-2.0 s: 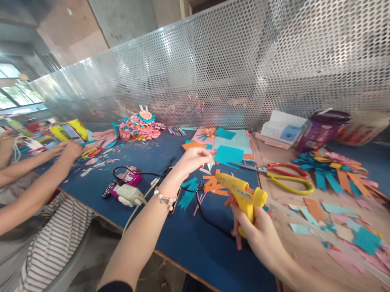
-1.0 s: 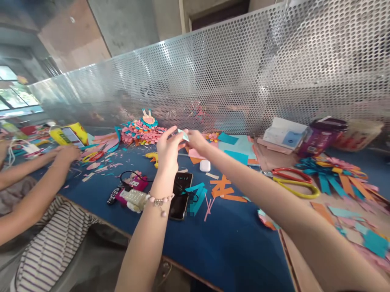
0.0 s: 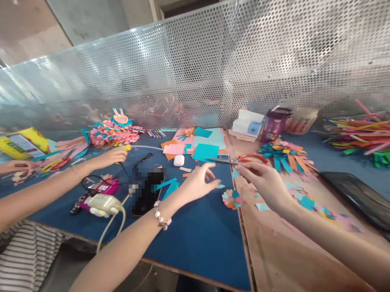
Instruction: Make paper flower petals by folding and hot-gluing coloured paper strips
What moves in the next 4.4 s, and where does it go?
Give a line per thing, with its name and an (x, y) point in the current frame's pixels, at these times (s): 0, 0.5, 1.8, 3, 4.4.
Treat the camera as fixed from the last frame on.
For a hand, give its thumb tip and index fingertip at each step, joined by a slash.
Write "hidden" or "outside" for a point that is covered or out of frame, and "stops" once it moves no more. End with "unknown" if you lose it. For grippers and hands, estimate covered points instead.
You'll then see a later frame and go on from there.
light blue paper petal: (236, 173) (242, 173) (238, 188) (238, 188) (248, 200)
left hand: (222, 181)/(217, 167) (233, 197)/(230, 191) (232, 192)/(230, 184) (231, 193)/(233, 182) (229, 199)/(240, 186)
right hand: (237, 165)/(236, 171) (247, 171)/(244, 174) (241, 183)/(240, 187) (241, 183)/(239, 187) (244, 202)/(240, 195)

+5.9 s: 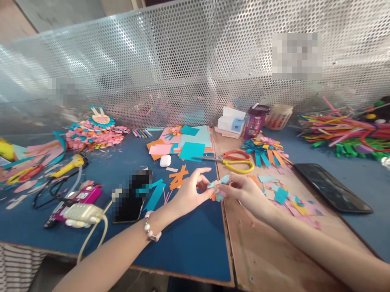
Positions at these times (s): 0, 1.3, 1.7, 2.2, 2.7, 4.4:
small multicoloured paper flower: (216, 191) (214, 191) (216, 192) (193, 188) (194, 208) (194, 208)
light blue paper petal: (225, 179) (221, 178) (223, 180) (203, 179) (204, 200) (204, 200)
light blue paper petal: hidden hidden hidden (204, 186) (204, 186) (52, 141)
left hand: (214, 190)/(211, 171) (212, 187)/(210, 187) (213, 188)/(213, 188) (196, 187)/(193, 183) (197, 182)/(201, 181) (65, 137)/(69, 137)
right hand: (218, 183)/(223, 193) (222, 178)/(223, 190) (218, 184)/(223, 193) (224, 175)/(218, 180) (212, 186)/(208, 185) (217, 187)/(211, 185)

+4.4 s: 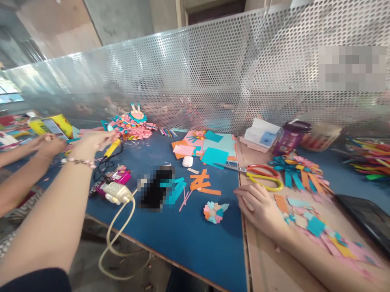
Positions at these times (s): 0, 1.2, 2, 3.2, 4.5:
yellow hot glue gun: (113, 146) (227, 137) (238, 139) (240, 195) (235, 197)
light blue paper petal: (108, 127) (217, 115) (212, 150) (206, 163) (204, 173)
left hand: (116, 126)/(117, 126) (228, 123)/(232, 127) (216, 158)/(215, 157) (205, 162)/(206, 161) (207, 170)/(202, 171)
right hand: (241, 197)/(235, 194) (217, 135)/(211, 142) (217, 152)/(223, 146) (227, 200)/(224, 204) (221, 202)/(223, 216)

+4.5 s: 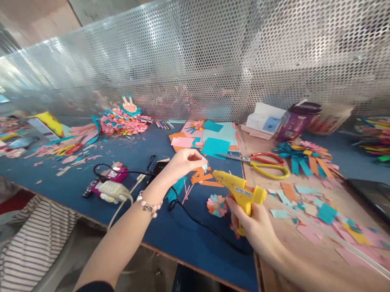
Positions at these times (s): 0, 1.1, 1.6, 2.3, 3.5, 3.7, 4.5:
yellow hot glue gun: (240, 191) (239, 192) (239, 193) (241, 193) (141, 151) stops
light blue paper petal: (205, 165) (205, 168) (205, 167) (205, 167) (177, 131) (183, 134) (239, 182)
left hand: (208, 162)/(203, 164) (207, 163)/(204, 166) (208, 163)/(203, 165) (207, 163)/(203, 164) (174, 128)/(173, 126) (181, 133)/(183, 129) (209, 163)/(209, 162)

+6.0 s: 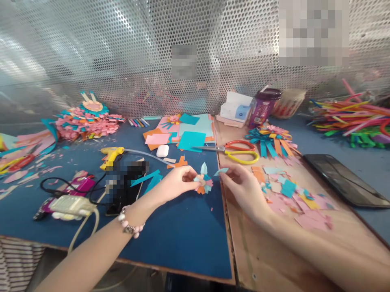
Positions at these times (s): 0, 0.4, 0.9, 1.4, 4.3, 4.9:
light blue paper petal: (204, 169) (204, 168) (204, 168) (204, 170) (203, 168) (206, 187)
light blue paper petal: (221, 171) (216, 176) (216, 176) (215, 178) (214, 177) (220, 187)
right hand: (221, 172)/(219, 169) (219, 173)/(217, 176) (218, 174)/(216, 175) (215, 176)/(215, 176) (242, 198)/(241, 191) (216, 185)/(214, 176)

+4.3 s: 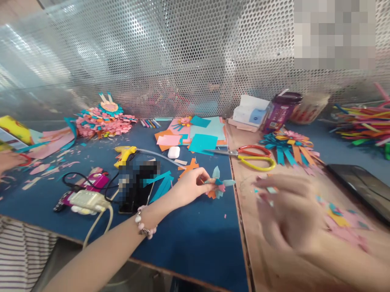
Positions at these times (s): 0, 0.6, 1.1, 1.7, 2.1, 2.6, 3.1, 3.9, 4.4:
small multicoloured paper flower: (215, 188) (219, 191) (222, 198) (218, 184) (218, 185) (221, 186) (221, 215) (218, 197) (218, 197)
light blue paper petal: (216, 173) (221, 193) (222, 204) (216, 171) (217, 170) (222, 170) (215, 195) (217, 184) (217, 184)
light blue paper petal: (229, 182) (236, 194) (240, 203) (232, 177) (231, 178) (236, 180) (232, 199) (230, 192) (230, 192)
left hand: (218, 185)/(209, 184) (213, 184)/(218, 187) (213, 189)/(220, 194) (217, 181)/(212, 181) (221, 183)/(214, 183) (219, 177)/(214, 183) (170, 170)/(167, 170) (173, 202)/(182, 187) (172, 198)/(178, 192)
right hand: (263, 208)/(262, 201) (232, 192)/(230, 182) (236, 198)/(230, 194) (226, 187)/(224, 174) (225, 181)/(224, 185) (229, 180)/(226, 185) (226, 203)/(232, 212) (236, 181)/(247, 196) (238, 183)/(245, 196)

